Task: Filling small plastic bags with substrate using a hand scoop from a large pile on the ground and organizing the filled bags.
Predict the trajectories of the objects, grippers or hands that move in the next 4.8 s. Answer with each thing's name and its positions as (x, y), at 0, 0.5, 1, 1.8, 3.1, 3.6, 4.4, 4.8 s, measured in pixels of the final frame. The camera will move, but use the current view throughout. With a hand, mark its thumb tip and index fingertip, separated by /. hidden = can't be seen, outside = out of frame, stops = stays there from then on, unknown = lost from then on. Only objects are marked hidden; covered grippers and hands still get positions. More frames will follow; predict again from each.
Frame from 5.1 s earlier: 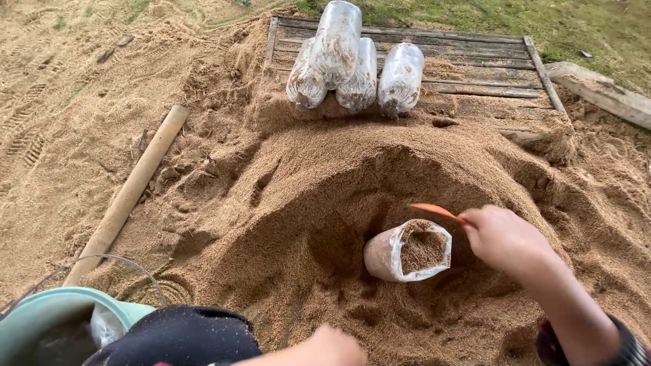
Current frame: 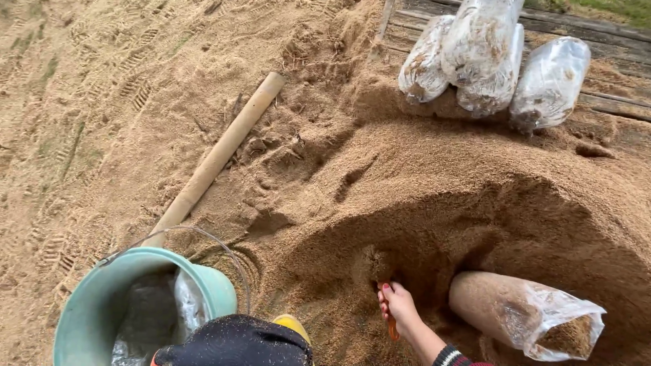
orange plastic hand scoop: (384, 301) (404, 313) outside (575, 355) (408, 309) (404, 315) (396, 327) (396, 327)
open plastic bag of substrate: (524, 315) (524, 315) (524, 315) (491, 327) (516, 331) (516, 331) (516, 331) (513, 319)
right hand: (386, 286)/(379, 287) (411, 322)/(403, 327) outside (538, 351)/(542, 354) (403, 323)/(415, 311) (397, 300)/(385, 294) outside (543, 331)/(543, 325)

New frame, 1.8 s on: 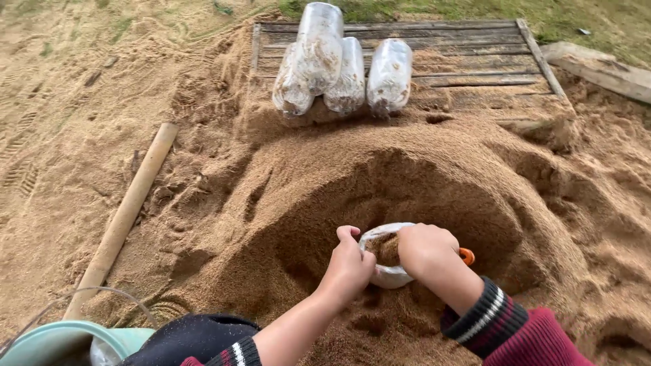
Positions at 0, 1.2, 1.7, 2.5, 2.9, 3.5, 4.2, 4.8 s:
orange plastic hand scoop: (448, 253) (345, 278) (338, 282) (326, 289) stops
open plastic bag of substrate: (388, 256) (401, 251) (401, 251) (401, 251) (396, 242) (403, 246) (408, 247) (419, 251)
left hand: (362, 256)/(355, 235) (364, 295)/(365, 287) unknown
right hand: (414, 256)/(420, 258) (344, 291)/(351, 278) (333, 274)/(324, 275) (445, 270)/(447, 267) (419, 243)/(422, 241) (433, 250)/(435, 235) (437, 239)/(439, 231) (461, 243)/(459, 246)

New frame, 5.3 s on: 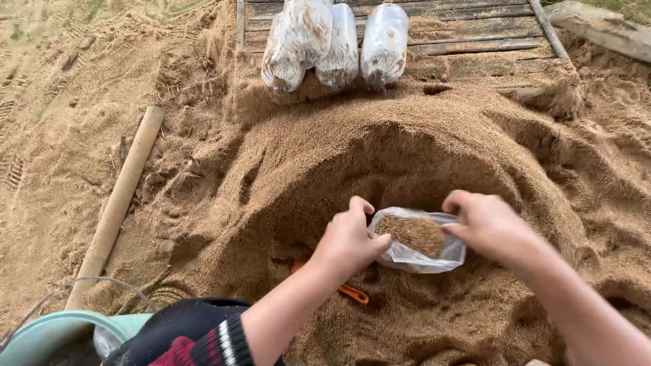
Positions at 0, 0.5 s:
open plastic bag of substrate: (417, 241) (417, 255)
left hand: (384, 242)/(371, 222) (384, 250)/(365, 209)

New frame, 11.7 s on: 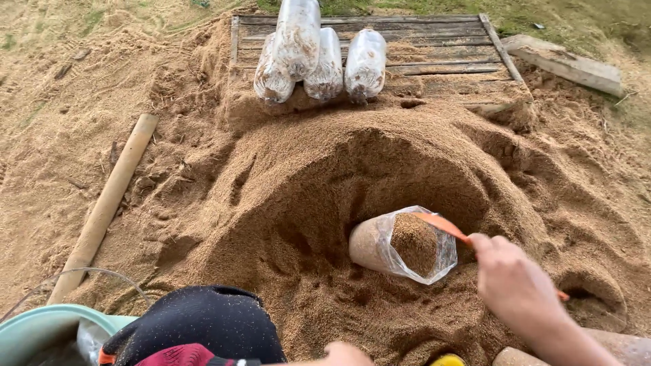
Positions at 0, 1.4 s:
orange plastic hand scoop: (463, 237) (423, 216)
left hand: outside (362, 242)/(352, 244)
right hand: (482, 255)/(476, 237) (421, 246)/(425, 227)

